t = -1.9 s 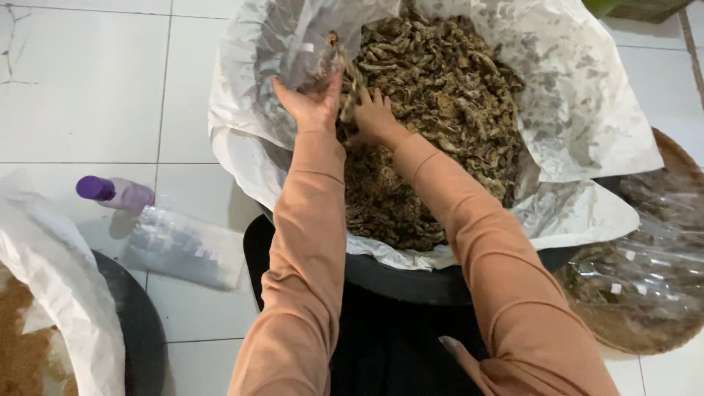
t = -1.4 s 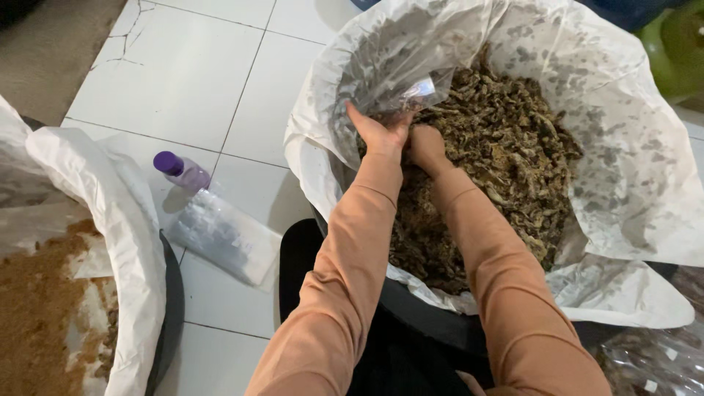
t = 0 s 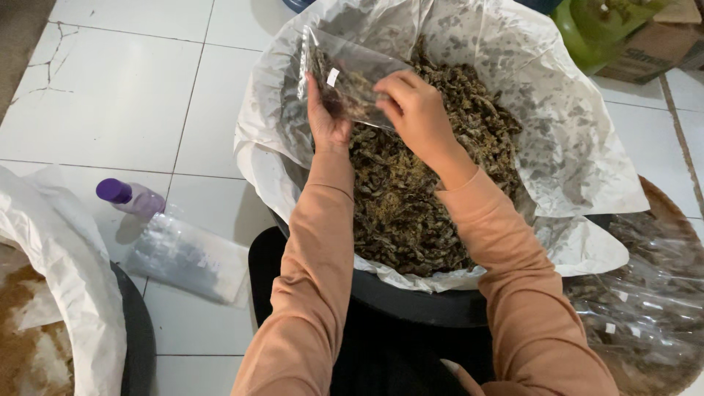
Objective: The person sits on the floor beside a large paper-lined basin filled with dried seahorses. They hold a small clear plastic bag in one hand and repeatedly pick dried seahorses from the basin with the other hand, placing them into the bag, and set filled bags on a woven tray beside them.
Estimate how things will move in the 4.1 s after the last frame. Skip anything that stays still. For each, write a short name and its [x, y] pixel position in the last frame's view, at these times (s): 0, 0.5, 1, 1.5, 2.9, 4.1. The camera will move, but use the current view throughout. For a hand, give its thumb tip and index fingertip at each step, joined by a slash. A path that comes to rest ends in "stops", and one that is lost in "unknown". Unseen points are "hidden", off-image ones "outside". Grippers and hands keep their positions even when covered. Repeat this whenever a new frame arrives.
small clear plastic bag: [350, 81] [345, 82] [348, 86] [364, 85] [365, 79] [340, 84]
left hand: [306, 76]/[324, 63] [301, 77]/[319, 65] [302, 87]/[319, 76] [318, 85]/[332, 78] [324, 89]/[347, 74] [295, 96]/[308, 79]
right hand: [378, 99]/[377, 85] [401, 59]/[396, 49] [395, 105]/[399, 89] [407, 100]/[416, 76] [411, 78]/[417, 61] [386, 101]/[393, 91]

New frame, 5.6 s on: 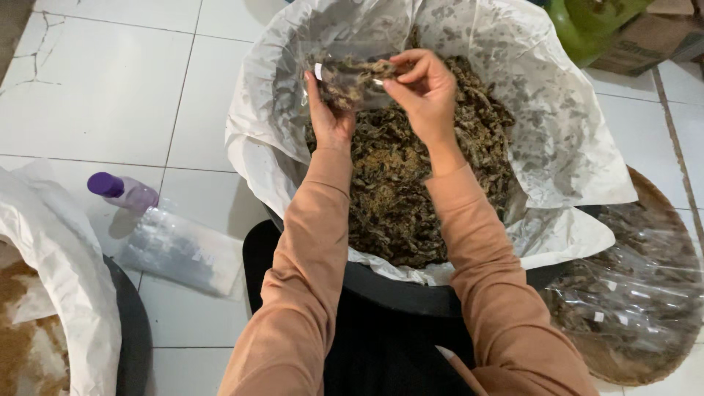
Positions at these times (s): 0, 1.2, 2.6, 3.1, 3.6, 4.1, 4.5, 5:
small clear plastic bag: [347, 77] [344, 76] [442, 127] [430, 126] [558, 206] [640, 315] [669, 289] [655, 285]
left hand: [306, 75]/[325, 64] [311, 73]/[332, 69] [416, 111]/[433, 107] [406, 117]/[419, 113] [504, 228]/[504, 196] [188, 220]/[170, 205] [231, 264]/[219, 255] [198, 240]/[199, 248]
right hand: [388, 79]/[405, 82] [372, 142]/[362, 115] [477, 157]/[484, 151] [471, 154]/[474, 142] [575, 284]/[610, 244] [619, 338]/[618, 308] [682, 264]/[685, 257] [562, 126]/[557, 125]

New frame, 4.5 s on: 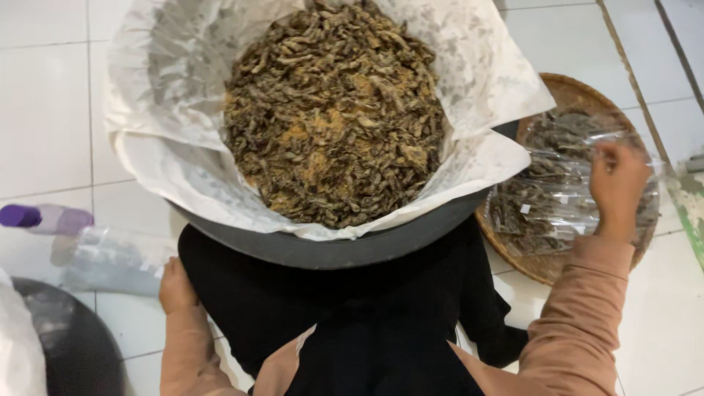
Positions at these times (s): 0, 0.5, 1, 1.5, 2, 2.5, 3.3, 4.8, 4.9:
small clear plastic bag: hidden [113, 262] [275, 27] [285, 26] [347, 82] [190, 47] [225, 53] [262, 42] [257, 51]
left hand: [185, 262]/[172, 257] [119, 243]/[125, 251] [280, 40]/[278, 54] [316, 73]/[303, 35] [320, 58]/[285, 28] [114, 46]/[88, 61] [147, 55]/[179, 55] [204, 66]/[231, 54] [203, 74]/[229, 52]
right hand: [598, 158]/[600, 151] [394, 44]/[386, 44] [323, 86]/[301, 69] [325, 86]/[317, 51] [332, 48]/[327, 22] [263, 66]/[266, 47] [249, 81]/[252, 82] outside outside

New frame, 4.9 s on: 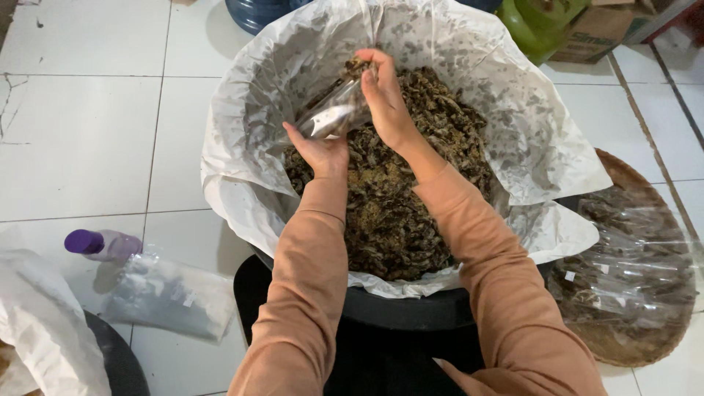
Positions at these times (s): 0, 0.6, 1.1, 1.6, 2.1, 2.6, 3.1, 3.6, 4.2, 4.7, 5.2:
small clear plastic bag: [333, 108] [316, 99] [306, 107] [318, 108] [332, 111] [316, 113] [318, 93] [314, 97] [315, 101] [306, 102] [309, 99]
left hand: [284, 124]/[305, 105] [270, 129]/[294, 102] [255, 128]/[282, 100] [260, 131]/[283, 108] [272, 128]/[299, 104] [271, 107]/[285, 85] [283, 93]/[299, 77] [283, 102]/[293, 92] [277, 103]/[289, 88] stops
right hand: [366, 72]/[359, 55] [365, 96]/[353, 91] [337, 169]/[323, 119] [366, 116]/[363, 103] [361, 92]/[362, 60] [368, 127]/[369, 123] [357, 111]/[357, 107] [372, 75]/[366, 71] [393, 93]/[386, 80] [346, 98]/[337, 84] [350, 107]/[345, 98]

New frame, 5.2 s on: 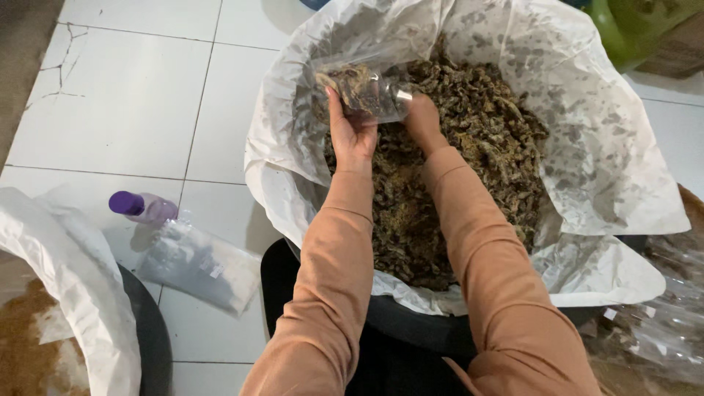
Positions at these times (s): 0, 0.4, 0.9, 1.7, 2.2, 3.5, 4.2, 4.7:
small clear plastic bag: [361, 88] [366, 87] [360, 88] [381, 92] [459, 139] [699, 316] [690, 311] [690, 311]
small clear plastic bag: hidden hidden hidden hidden hidden hidden [199, 262] [400, 113]
left hand: [326, 91]/[342, 77] [335, 95]/[348, 81] [327, 94]/[345, 78] [341, 103]/[360, 87] [427, 128]/[459, 126] [241, 241]/[227, 223] [242, 273]/[239, 274] [351, 119]/[354, 110]
right hand: [401, 100]/[398, 90] [451, 94]/[448, 84] [397, 89]/[393, 77] [417, 86]/[442, 68] [497, 158]/[499, 155] [655, 325]/[635, 295] [661, 185]/[673, 174] [496, 193]/[499, 188]

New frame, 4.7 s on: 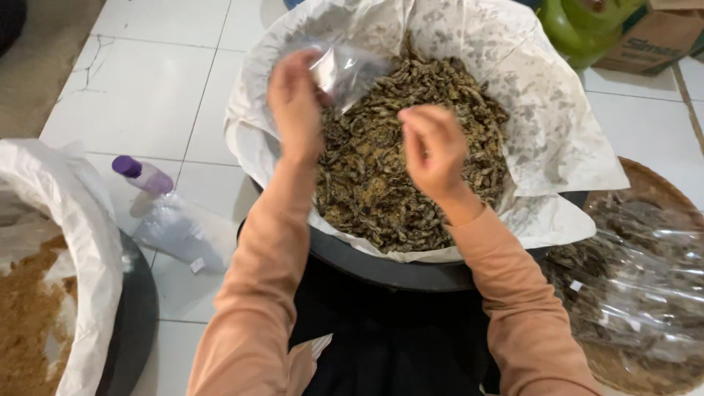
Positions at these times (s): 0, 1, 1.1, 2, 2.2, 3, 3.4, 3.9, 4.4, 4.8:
small clear plastic bag: [343, 73] [471, 105] [482, 115] [316, 79] [320, 84] [345, 76] [353, 89] [346, 90] [363, 86] [338, 76]
handful of dried seahorses: hidden hidden hidden hidden hidden [406, 112] [436, 47] [374, 51] [387, 48] [340, 84]
left hand: [300, 76]/[304, 70] [437, 156]/[443, 101] [446, 162]/[455, 105] [253, 67]/[264, 61] [255, 66]/[268, 61] [288, 76]/[309, 71] [309, 89]/[325, 87] [314, 96]/[335, 92] [320, 97]/[344, 89] [298, 96]/[319, 87]
right hand: [410, 121]/[405, 112] [453, 107]/[463, 70] [457, 100]/[484, 65] [319, 168]/[322, 125] [318, 144]/[327, 111] [399, 129]/[399, 109] [430, 66]/[438, 45] [367, 47]/[366, 21] outside/[409, 7] [367, 39]/[366, 30]

